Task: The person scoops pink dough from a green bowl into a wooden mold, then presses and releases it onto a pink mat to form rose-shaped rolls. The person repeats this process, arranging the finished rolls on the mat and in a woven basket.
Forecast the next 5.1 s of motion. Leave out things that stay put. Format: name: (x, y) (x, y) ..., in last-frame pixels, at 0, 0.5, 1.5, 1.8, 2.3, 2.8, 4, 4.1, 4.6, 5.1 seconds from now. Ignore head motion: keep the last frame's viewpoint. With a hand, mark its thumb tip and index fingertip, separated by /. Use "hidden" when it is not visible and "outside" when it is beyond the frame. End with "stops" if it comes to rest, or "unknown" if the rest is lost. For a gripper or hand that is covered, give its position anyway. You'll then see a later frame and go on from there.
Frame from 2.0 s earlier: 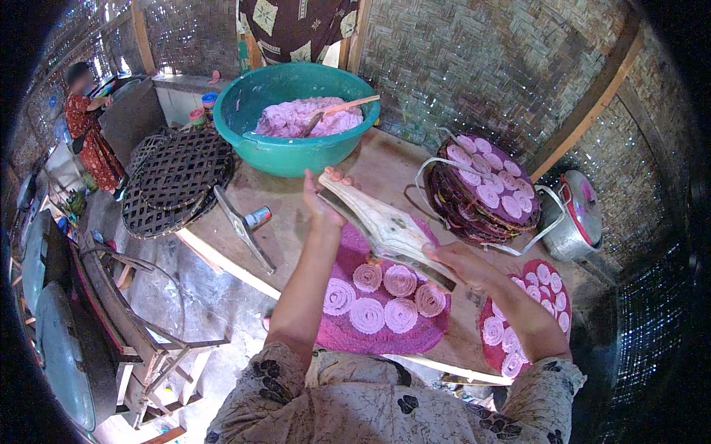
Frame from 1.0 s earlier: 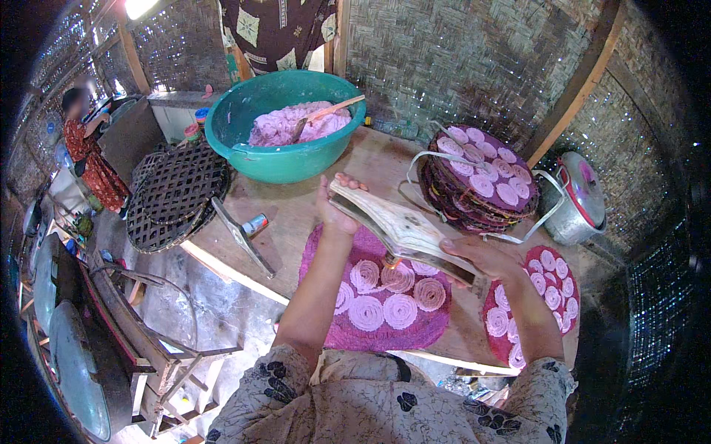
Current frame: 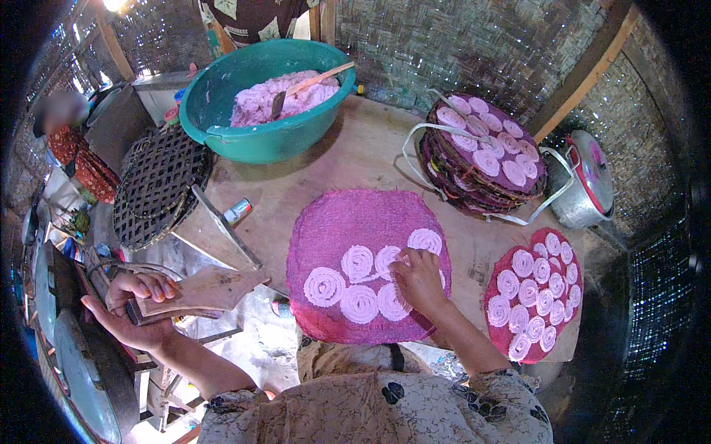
wooden press plunger with white piston: (211, 289) (216, 288) (219, 293) (221, 290) (219, 288) (194, 272) (387, 226) (391, 232) (389, 230) (379, 228)
wooden mold with orange can barrel: (183, 314) (198, 309) (191, 317) (194, 314) (201, 306) (179, 282) (361, 241) (369, 246) (370, 249) (359, 244)
left hand: (83, 302)/(141, 298) (104, 289)/(159, 296) (117, 295)/(174, 303) (120, 292)/(180, 297) (126, 276)/(182, 280) (144, 241)/(208, 265) (334, 133)/(350, 149) (344, 150)/(358, 163) (341, 156)/(352, 165) (338, 153)/(344, 163)
right hand: (398, 275)/(397, 268) (386, 274)/(386, 264) (378, 278)/(375, 272) (374, 278)/(376, 270) (361, 262)/(363, 238) (358, 276)/(357, 257) (418, 253)/(393, 274) (412, 251)/(391, 274) (412, 247)/(395, 282) (403, 248)/(395, 294)

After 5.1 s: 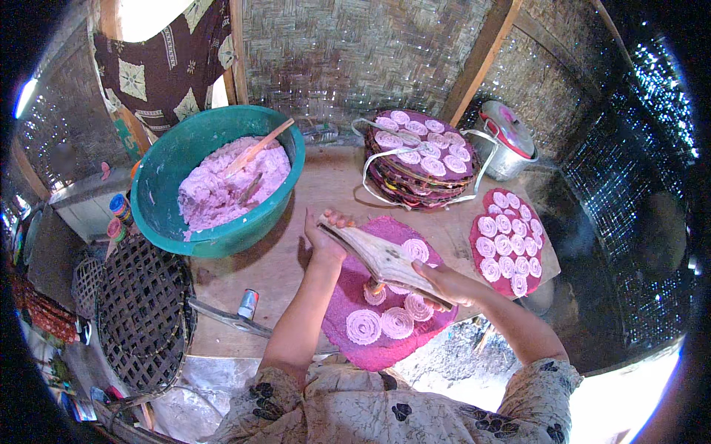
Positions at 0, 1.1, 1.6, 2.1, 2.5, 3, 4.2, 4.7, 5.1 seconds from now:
wooden press plunger with white piston: (387, 258) (395, 259) (406, 261) (443, 268) (415, 271) (318, 371) (261, 429) outside (123, 363)
wooden mold with orange can barrel: (378, 277) (378, 277) (390, 276) (426, 277) (390, 296) (338, 378) outside outside (88, 394)
pink dough rose: (363, 326) (363, 326) (363, 326) (363, 326) (363, 326) (363, 326) (362, 328) (353, 330) (236, 231)
left hand: (312, 210)/(326, 217) (343, 265)/(352, 275) (358, 291)/(357, 294) (365, 303)/(359, 294) (391, 309)/(388, 281) (342, 380)/(337, 374) outside outside (98, 379)/(88, 370)
right hand: (418, 263)/(426, 299) (424, 270)/(413, 300) (435, 275)/(418, 303) (467, 287)/(446, 308) (464, 300)/(441, 329) (347, 318)/(336, 302) (381, 343)/(355, 303) (365, 330)/(355, 319) (255, 237)/(246, 217)

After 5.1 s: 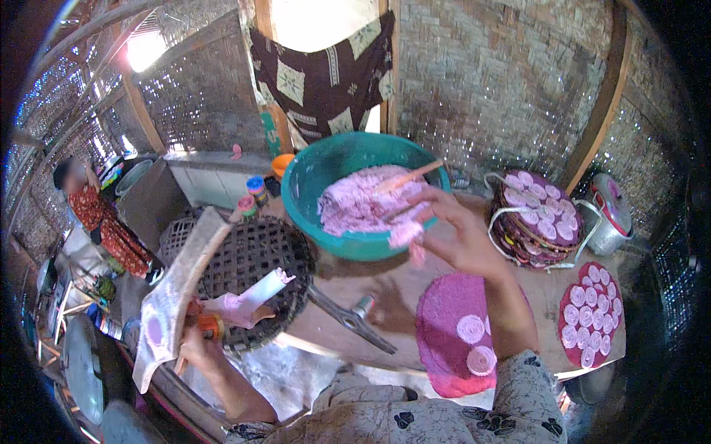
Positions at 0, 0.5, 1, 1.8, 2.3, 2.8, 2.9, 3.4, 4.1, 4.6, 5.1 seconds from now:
wooden press plunger with white piston: (231, 307) (244, 260) (243, 211) (248, 138) (269, 132) (277, 131) (275, 138) (276, 129) (270, 137) (254, 153) (261, 149)
wooden mold with orange can barrel: (169, 316) (205, 249) (245, 159) (307, 159) (331, 142) (352, 140) (348, 139) (356, 136) (339, 118) (309, 111) (319, 103)
metal dough knife: (400, 210) (394, 220) (405, 215) (400, 214) (421, 142) (378, 139) (375, 142) (375, 126) (382, 111) (379, 120) (358, 153)
scoop of pink dough: hidden hidden hidden (374, 211) (377, 138) (361, 132) (352, 129) (360, 126) (355, 105) (345, 109) (336, 114)
left hand: (193, 309)/(184, 297) (233, 246)/(228, 243) (257, 147)/(249, 146) (306, 147)/(300, 140) (332, 145)/(323, 129) (357, 149)/(351, 127) (349, 146)/(344, 127) (356, 136)/(349, 121) (350, 119)/(344, 106) (331, 119)/(327, 112) (338, 106)/(336, 98)
right hand: (421, 246)/(418, 229) (411, 219)/(415, 221) (426, 207)/(429, 207) (412, 211)/(416, 212) (444, 144)/(435, 145) (398, 158)/(383, 135) (402, 165)/(387, 142) (403, 146)/(389, 125) (415, 132)/(406, 113) (424, 149)/(416, 132) (379, 173)/(376, 149)

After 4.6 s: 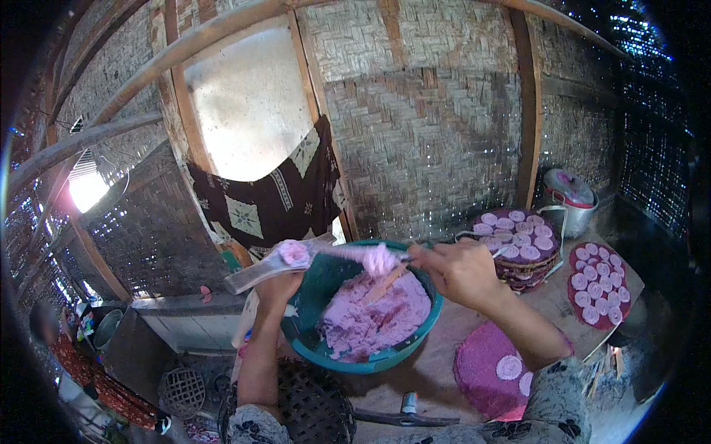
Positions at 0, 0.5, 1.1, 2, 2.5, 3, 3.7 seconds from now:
wooden press plunger with white piston: (249, 316) (253, 310) (254, 305) (269, 292) (460, 311) (507, 317) (563, 349)
wooden mold with orange can barrel: (287, 259) (293, 247) (292, 251) (206, 239) (337, 305) (441, 356) (523, 345)
metal dough knife: (372, 256) (357, 289) (359, 288) (418, 309) stops
scoop of pink dough: (333, 255) (318, 257) (319, 260) (332, 287) (339, 302) hidden hidden
left hand: (312, 260)/(304, 254) (313, 245)/(307, 236) (310, 247)/(302, 240) (222, 252)/(219, 245) (367, 301)/(361, 291) (454, 374)/(456, 351) (513, 366)/(516, 305)
right hand: (421, 266)/(408, 253) (382, 297)/(370, 277) (382, 296)/(370, 278) (380, 302)/(378, 294) (486, 305)/(442, 331) (503, 369)/(524, 309) (563, 414)/(533, 396)

